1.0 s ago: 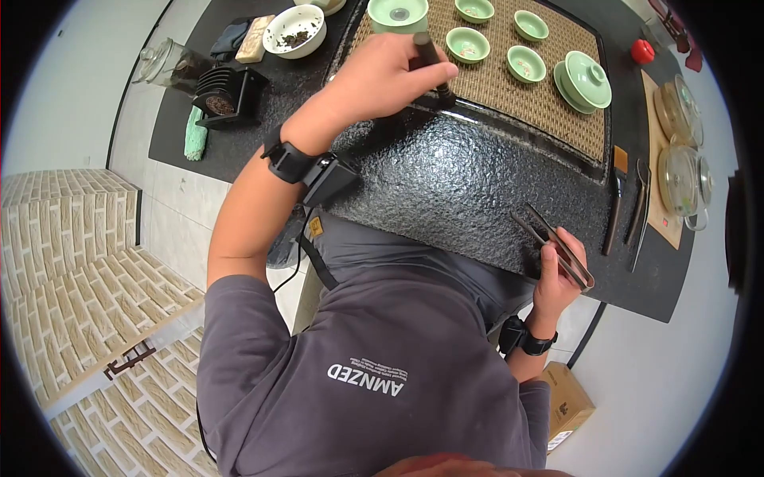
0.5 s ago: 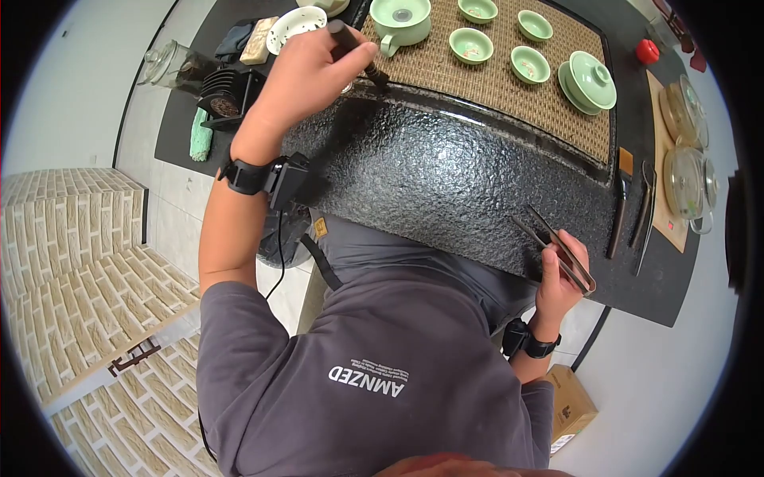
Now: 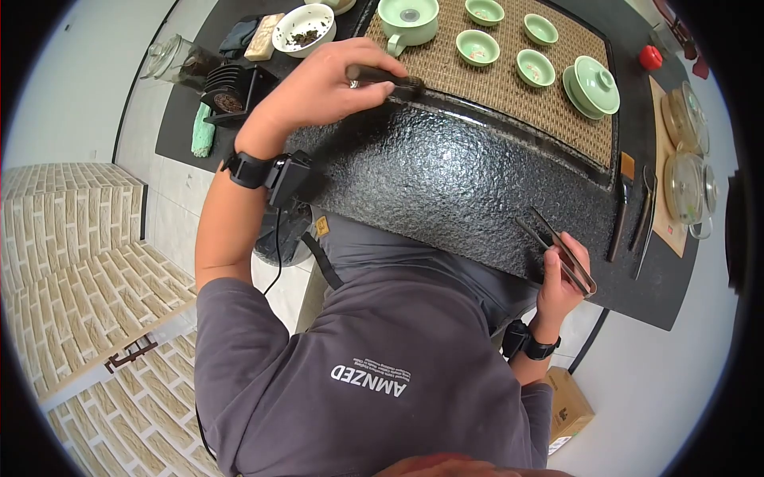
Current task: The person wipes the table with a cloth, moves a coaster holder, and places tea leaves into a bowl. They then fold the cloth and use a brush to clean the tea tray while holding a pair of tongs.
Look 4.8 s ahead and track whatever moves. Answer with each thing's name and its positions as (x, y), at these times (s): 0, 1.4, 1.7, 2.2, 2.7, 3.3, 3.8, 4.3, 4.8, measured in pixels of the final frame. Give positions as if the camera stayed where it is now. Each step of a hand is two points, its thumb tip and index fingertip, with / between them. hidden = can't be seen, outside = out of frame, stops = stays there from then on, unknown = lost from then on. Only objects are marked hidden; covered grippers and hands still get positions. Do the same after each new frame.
dark-handled tea brush: (382, 78) (320, 125) (301, 114) (383, 122) (372, 128) (389, 115) (393, 90) (376, 97) (370, 86)
left hand: (394, 88)/(399, 72) (322, 140)/(318, 121) (305, 128)/(301, 110) (374, 146)/(386, 140) (361, 150)/(371, 142) (389, 117)/(388, 109) (390, 78)/(390, 79) (383, 76)/(374, 89) (363, 71)/(362, 85)

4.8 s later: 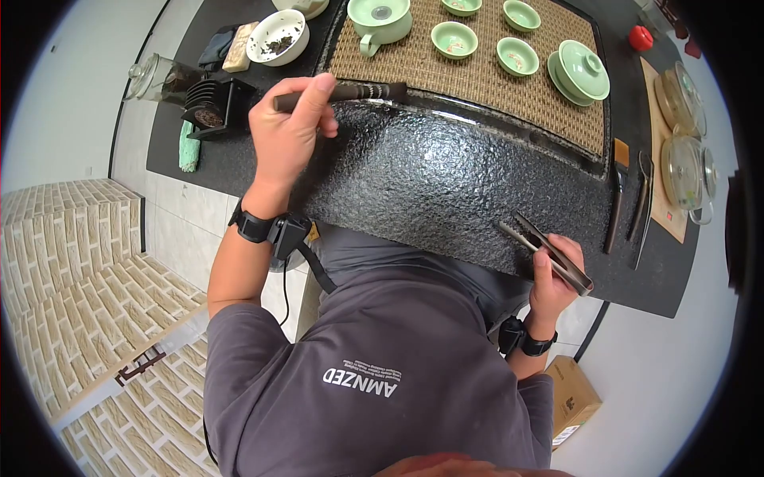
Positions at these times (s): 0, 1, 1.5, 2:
dark-handled tea brush: (339, 93) (243, 118) (250, 124) (250, 126)
dark brown tea tongs: (552, 254) (547, 254) (552, 227) (540, 219)
left hand: (330, 78)/(332, 92) (240, 142)/(236, 127) (249, 143)/(239, 138) (248, 144)/(232, 143)
right hand: (537, 253)/(551, 236) (534, 251)/(549, 233) (535, 229)/(554, 206) (525, 219)/(539, 197)

